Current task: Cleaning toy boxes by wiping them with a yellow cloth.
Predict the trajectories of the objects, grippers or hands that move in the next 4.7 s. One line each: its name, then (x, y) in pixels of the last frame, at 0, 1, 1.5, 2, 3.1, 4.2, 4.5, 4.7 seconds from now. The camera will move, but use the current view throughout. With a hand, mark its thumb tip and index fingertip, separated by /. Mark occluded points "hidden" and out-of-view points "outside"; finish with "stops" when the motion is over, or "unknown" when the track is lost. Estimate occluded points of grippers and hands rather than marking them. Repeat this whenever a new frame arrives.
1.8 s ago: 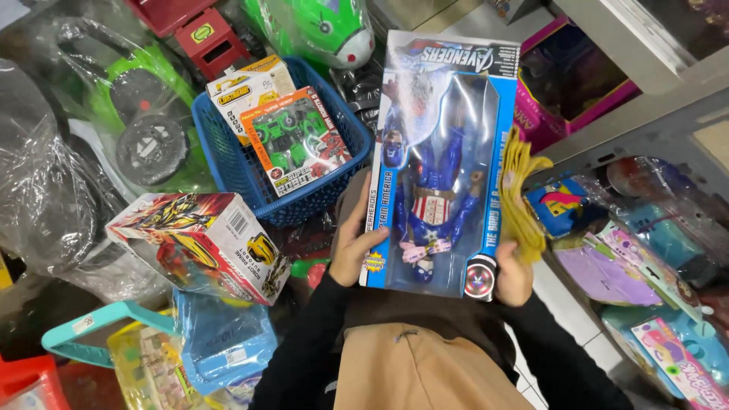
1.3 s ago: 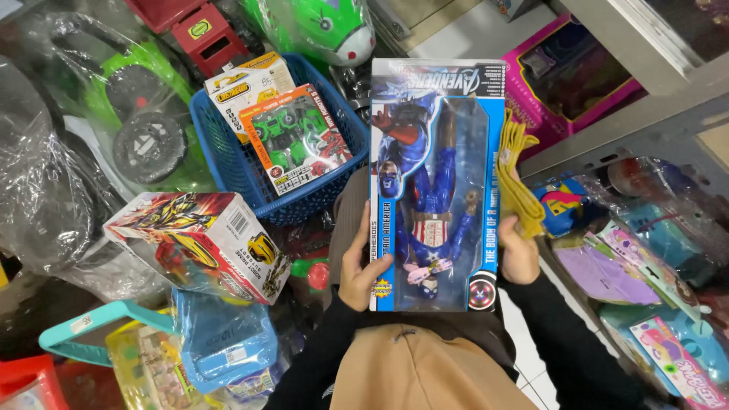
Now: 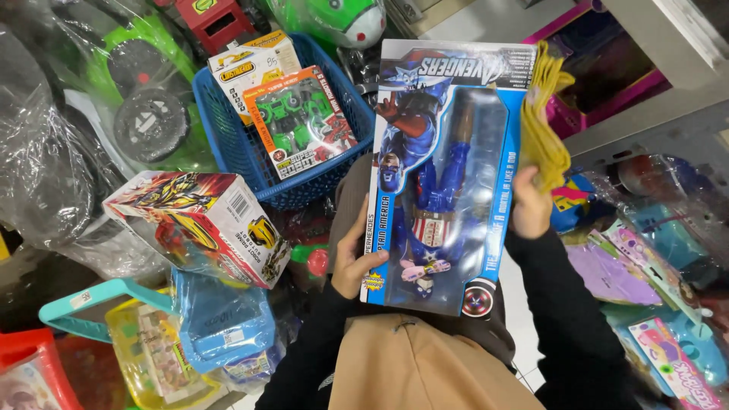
blue Captain America toy box: (447, 178) (433, 167) (430, 166) (432, 171) (426, 167) (437, 173) stops
yellow cloth: (544, 117) (516, 172) (522, 113) (512, 179) (488, 266) (526, 167) (544, 52) (520, 173)
left hand: (383, 255)/(371, 195) (378, 231)/(361, 187) (381, 233)/(362, 187) (381, 235)/(362, 187) (376, 233)/(355, 187) (382, 239)/(364, 191) stops
right hand: (524, 175)/(508, 170) (503, 211)/(501, 175) (512, 152)/(502, 140) (496, 216)/(493, 208) (473, 305)/(489, 257) (521, 190)/(493, 185) (540, 105)/(506, 123) (513, 202)/(495, 198)

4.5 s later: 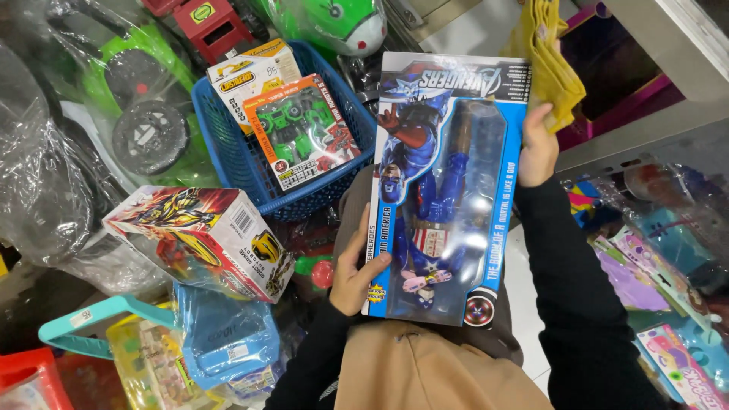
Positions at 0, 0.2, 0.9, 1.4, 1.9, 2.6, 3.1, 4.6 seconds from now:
blue Captain America toy box: (444, 188) (439, 185) (437, 187) (446, 192) (444, 194) (448, 198) (446, 197) (430, 172)
yellow cloth: (549, 63) (524, 185) (513, 214) (514, 261) (515, 286) (545, 175) (546, 109) (509, 256)
left hand: (388, 257)/(371, 207) (385, 253)/(366, 203) (386, 255)/(366, 207) (392, 261)/(370, 210) (393, 261)/(371, 211) (390, 262)/(375, 213) (392, 258)/(374, 209) (392, 247)/(355, 202)
right hand: (545, 117)/(510, 133) (517, 214)/(498, 210) (503, 241)/(501, 230) (499, 294)/(510, 254) (507, 329)/(511, 285) (530, 213)/(512, 206) (536, 152)/(511, 151) (492, 291)/(509, 247)

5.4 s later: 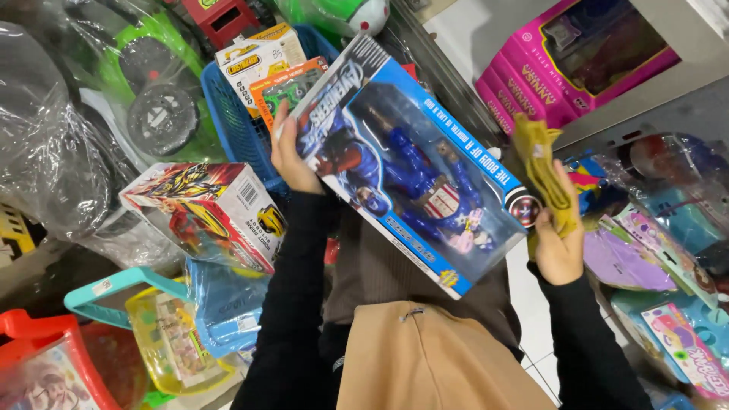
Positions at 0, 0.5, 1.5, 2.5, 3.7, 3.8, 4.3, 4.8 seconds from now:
blue Captain America toy box: (410, 169) (417, 210) (416, 195) (422, 193) (420, 198) (420, 200) (422, 197) (435, 191)
yellow cloth: (542, 173) (556, 117) (569, 133) (576, 174) (581, 130) (571, 131) (569, 228) (610, 173)
left hand: (289, 122)/(290, 102) (320, 203)/(291, 159) (328, 205)/(294, 160) (326, 201)/(295, 157) (326, 204)/(296, 161) (327, 204)/(296, 161) (326, 203)/(295, 161) (334, 190)/(305, 144)
right hand: (540, 212)/(556, 167) (559, 157)/(558, 154) (569, 182)/(557, 186) (578, 190)/(561, 176) (580, 175)/(565, 156) (580, 168)/(555, 155) (574, 222)/(551, 211) (614, 191)/(593, 169)

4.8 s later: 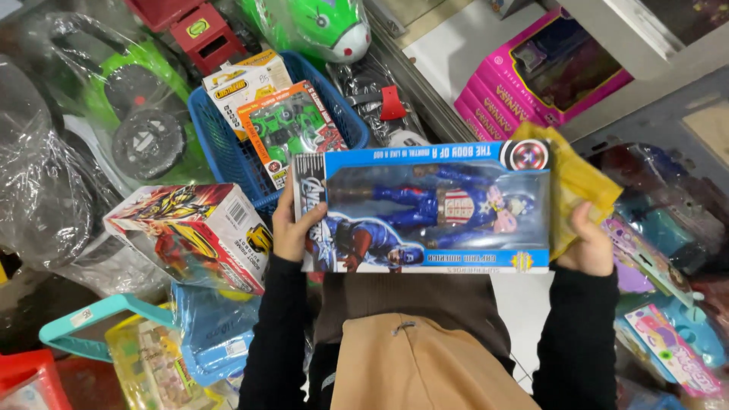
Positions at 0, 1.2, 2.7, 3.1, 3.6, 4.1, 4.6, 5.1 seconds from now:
blue Captain America toy box: (421, 207) (489, 131) (449, 171) (446, 177) stops
yellow cloth: (579, 188) (598, 151) (451, 95) (409, 135) (482, 110) (515, 141) (522, 74) (455, 67)
left hand: (325, 208)/(297, 165) (401, 238)/(370, 191) (378, 249)/(371, 198) (377, 250)/(376, 204) (374, 246)/(369, 197) (373, 247)/(366, 195) (372, 252)/(367, 199) (371, 257)/(369, 199)
right hand: (584, 204)/(564, 185) (625, 185)/(586, 130) (430, 182)/(388, 135) (422, 207)/(359, 169) (437, 198)/(413, 145) (469, 214)/(443, 165) (459, 146)/(447, 85) (427, 155)/(376, 107)

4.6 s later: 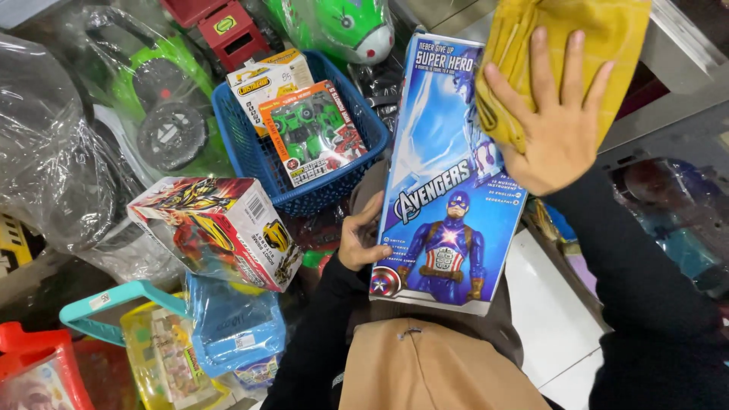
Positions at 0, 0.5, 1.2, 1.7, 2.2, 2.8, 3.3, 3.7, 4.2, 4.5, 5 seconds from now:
blue Captain America toy box: (467, 177) (463, 175) (458, 173) (449, 168) (451, 168) (453, 166) (462, 167) (453, 182) (441, 186) stops
yellow cloth: (558, 68) (485, 60) (444, 215) (478, 222) (456, 217) (401, 264) (450, 226) (455, 253) (447, 226) (477, 132) (395, 168)
left hand: (387, 250)/(384, 195) (385, 255)/(386, 195) (384, 251)/(388, 193) (381, 244)/(378, 179) (380, 226)/(360, 168) (378, 218)/(341, 170) (384, 243)/(352, 173) (388, 268)/(353, 184) (378, 278)/(357, 195) (376, 279)/(359, 198) (377, 276)/(371, 209)
right hand: (484, 145)/(475, 79) (449, 152)/(398, 101) (439, 269)/(404, 224) (474, 292)/(423, 257) (437, 289)/(392, 243) (421, 323)/(366, 310) (433, 284)/(398, 245) (464, 289)/(428, 247) (450, 273)/(403, 245) (443, 194)/(412, 148) (411, 226)/(351, 200)

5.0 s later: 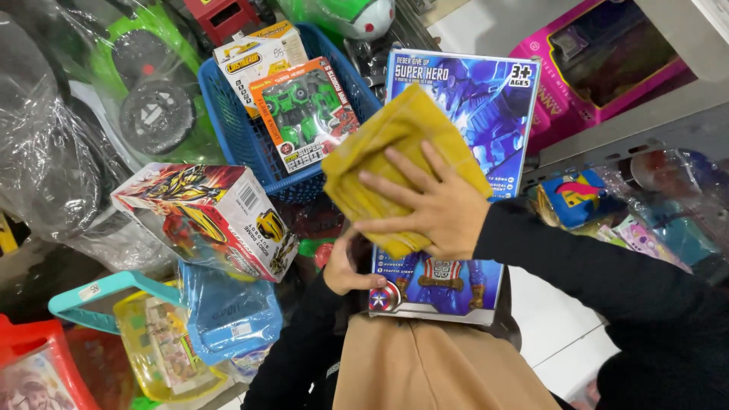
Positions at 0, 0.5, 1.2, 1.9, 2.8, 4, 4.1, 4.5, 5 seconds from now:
blue Captain America toy box: (450, 184) (456, 200) (461, 206) (459, 207) (453, 198) (456, 210) stops
yellow cloth: (404, 171) (438, 212) (452, 244) (474, 225) (407, 288) (522, 141) (443, 175) (434, 161) (450, 254)
left hand: (382, 283)/(375, 210) (384, 286)/(377, 217) (385, 292)/(384, 224) (372, 283)/(382, 218) (376, 241)/(378, 191) (396, 262)/(383, 215) (393, 260)/(380, 216) (391, 257)/(381, 214) (383, 253)/(381, 212)
right hand: (421, 233)/(357, 207) (444, 269)/(397, 231) (460, 301)/(410, 259) (451, 285)/(410, 244) (404, 354)/(360, 328) (464, 205)/(444, 154) (439, 241)/(393, 198) (426, 227)/(376, 186) (468, 309)/(409, 266)

